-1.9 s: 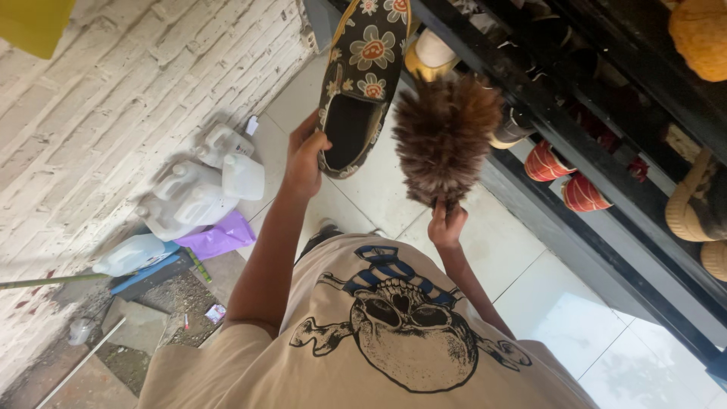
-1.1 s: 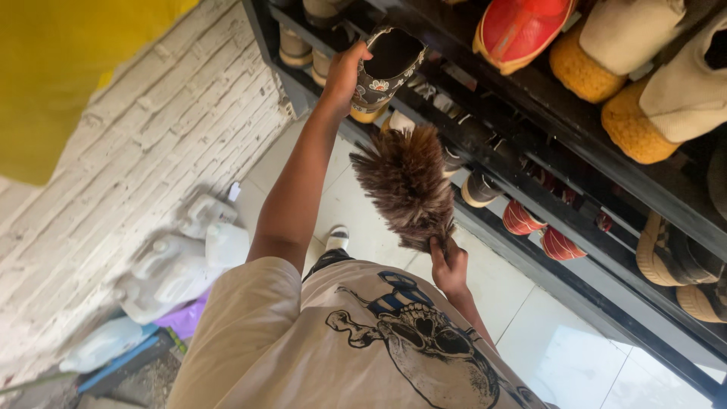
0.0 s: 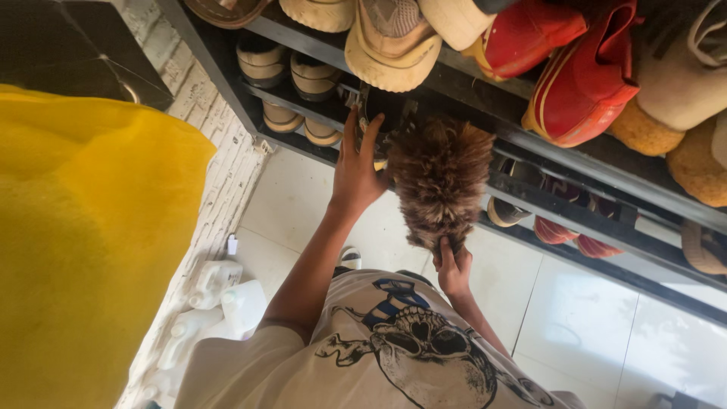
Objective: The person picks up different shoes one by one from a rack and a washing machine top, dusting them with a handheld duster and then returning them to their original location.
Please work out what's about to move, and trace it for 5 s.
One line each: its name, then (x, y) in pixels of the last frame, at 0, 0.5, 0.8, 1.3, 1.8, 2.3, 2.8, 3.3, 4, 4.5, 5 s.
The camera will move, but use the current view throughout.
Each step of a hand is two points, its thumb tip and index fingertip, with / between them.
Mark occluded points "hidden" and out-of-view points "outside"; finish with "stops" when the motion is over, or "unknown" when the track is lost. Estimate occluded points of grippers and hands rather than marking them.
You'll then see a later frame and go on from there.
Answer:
black floral slip-on shoe: (381, 119) (390, 109) (392, 107) (398, 102) (383, 107) (383, 107) hidden hidden hidden hidden hidden
brown feather duster: (441, 184) (436, 179) (436, 179) (446, 177) (400, 180) (543, 286) (528, 325) outside outside outside outside
left hand: (396, 160)/(379, 115) (390, 133)/(379, 88) (398, 118)/(373, 70) (403, 119)/(374, 70) (405, 231)/(399, 208) (429, 277)/(438, 274) (490, 376)/(496, 374) outside outside outside outside
right hand: (445, 239)/(439, 247) (443, 239)/(438, 248) (443, 238)/(438, 245) (447, 238)/(442, 245) (425, 264)/(432, 244) (477, 321)/(480, 317) (468, 396)/(493, 382) outside outside outside outside

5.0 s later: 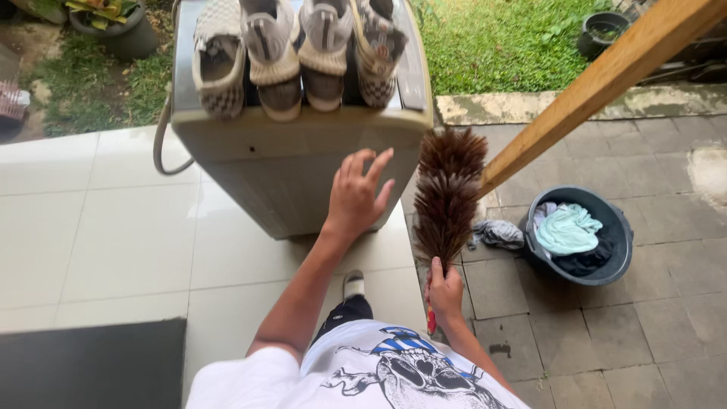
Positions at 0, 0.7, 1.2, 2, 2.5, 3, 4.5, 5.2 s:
black floral slip-on shoe: (379, 34) (395, 45) (381, 58) (272, 304) outside outside outside outside
brown feather duster: (448, 202) (458, 158) (562, 64) (429, 199) (254, 360) outside outside outside
left hand: (389, 184)/(388, 151) (399, 109)/(412, 59) (423, 123)/(415, 70) (359, 317)/(361, 314) outside outside outside outside
right hand: (436, 258)/(432, 271) (438, 220)/(435, 230) (429, 135)/(438, 128) (375, 315)/(381, 293) outside outside outside outside

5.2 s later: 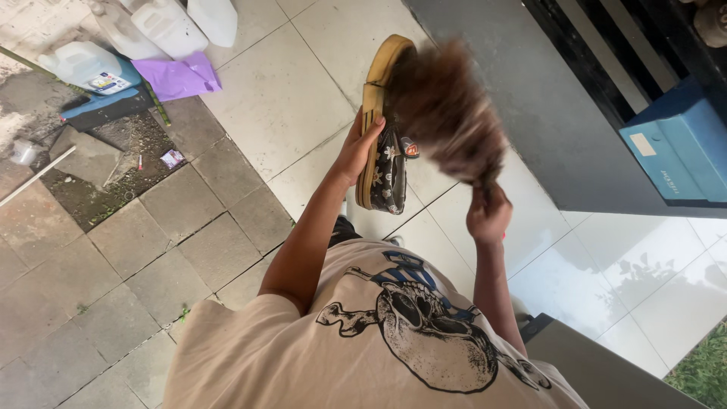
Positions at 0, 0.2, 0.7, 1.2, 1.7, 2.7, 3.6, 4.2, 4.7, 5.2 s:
black floral slip-on shoe: (385, 131) (389, 130) (403, 116) (357, 109) (360, 109) (337, 96) (338, 97) (305, 89) (330, 101) (286, 67)
brown feather duster: (449, 116) (465, 122) (511, 108) (429, 115) (494, 91) (403, 158) (392, 145) (394, 126) (407, 86) (428, 48)
left hand: (383, 124)/(381, 106) (394, 126)/(387, 94) (412, 138)/(384, 93) (392, 129)/(366, 86) (376, 132)/(357, 87) (305, 92)/(347, 85) (312, 96)/(326, 87) (269, 80)/(314, 66) (309, 80)/(341, 75) (264, 80)/(284, 74)
right hand: (479, 181)/(479, 179) (492, 186)/(491, 178) (491, 175)/(488, 182) (482, 173)/(491, 160) (474, 166)/(477, 154) (453, 184)/(463, 187) (411, 181)/(414, 191) (451, 163)/(452, 161) (434, 137)/(431, 138) (429, 120)/(428, 123)

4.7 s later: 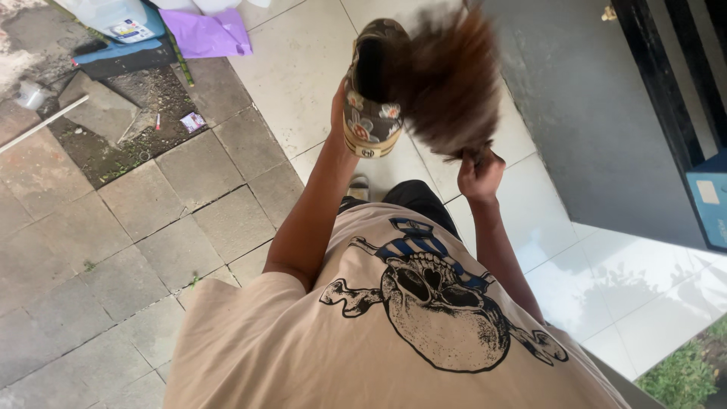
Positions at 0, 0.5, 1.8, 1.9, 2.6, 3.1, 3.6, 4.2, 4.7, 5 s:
black floral slip-on shoe: (375, 89) (332, 46) (359, 52) (373, 44) (410, 79) (449, 82) (568, 93) outside outside outside
brown feather duster: (454, 85) (484, 48) (496, 52) (505, 57) (458, 138) (496, 128) (586, 147) (531, 137) (554, 98) (551, 77)
left hand: (357, 64)/(391, 62) (309, 56)/(328, 53) (347, 79)/(339, 15) (358, 81)/(343, 1) (385, 45)/(418, 72) (416, 50)/(431, 74) (463, 177)/(487, 142) (561, 60)/(588, 12) outside outside
right hand: (473, 143)/(470, 144) (471, 124)/(468, 127) (474, 120)/(468, 126) (479, 124)/(473, 129) (411, 184)/(393, 188) (413, 158)/(415, 154) (475, 153)/(483, 147) (469, 165)/(474, 162) (495, 152)/(507, 150) (498, 145)/(510, 145)

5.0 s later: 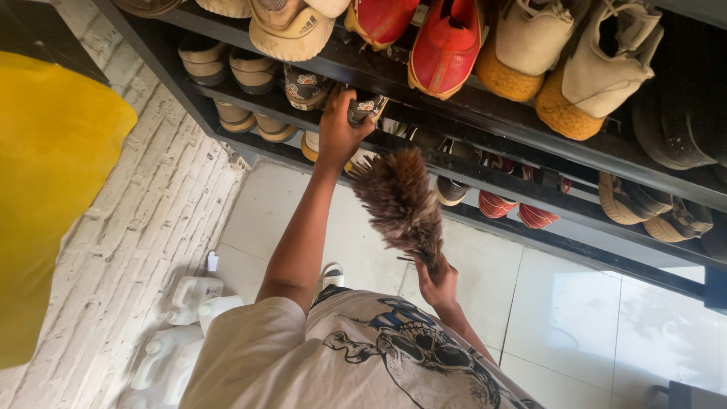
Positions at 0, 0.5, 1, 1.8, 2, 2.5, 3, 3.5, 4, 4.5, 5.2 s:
black floral slip-on shoe: (365, 107) (371, 115) (386, 106) (386, 106) (386, 106) (386, 106) (386, 106) hidden hidden hidden hidden
brown feather duster: (401, 204) (415, 202) (438, 177) (467, 235) (431, 238) (375, 291) (443, 322) (538, 403) outside outside outside
left hand: (371, 119)/(358, 97) (381, 123)/(361, 96) (376, 214)/(379, 204) (414, 285)/(412, 268) (407, 276)/(410, 269) (375, 335)/(384, 328) (415, 380)/(425, 374) outside outside outside outside
right hand: (419, 259)/(427, 250) (422, 254)/(429, 246) (431, 255)/(449, 230) (448, 300)/(449, 291) (426, 313)/(425, 299) (379, 374)/(397, 348) (413, 400)/(441, 388) outside outside outside outside

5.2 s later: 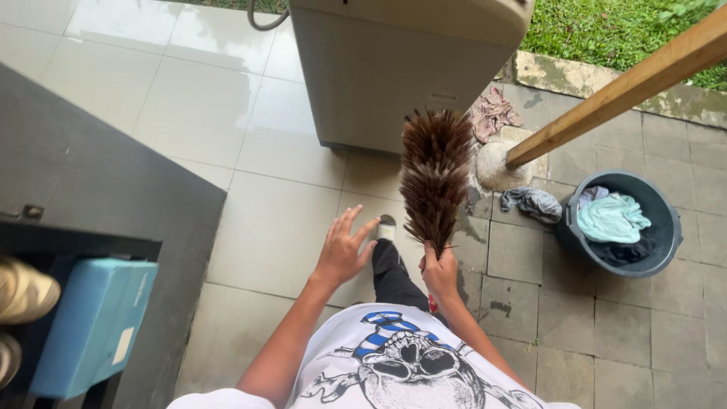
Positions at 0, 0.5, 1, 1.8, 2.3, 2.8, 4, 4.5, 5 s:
brown feather duster: (434, 182) (440, 160) (441, 154) (456, 175) (258, 218) outside outside outside outside
light grey knit sneaker: hidden outside (412, 4) (346, 78) (219, 406) outside outside outside outside
left hand: (373, 244)/(377, 219) (409, 113)/(409, 74) (415, 33)/outside (364, 124)/(338, 120) outside outside outside outside outside
right hand: (428, 241)/(424, 244) (433, 221)/(429, 224) (436, 212)/(434, 214) (429, 255)/(432, 246) (307, 358)/(316, 329) outside outside outside outside

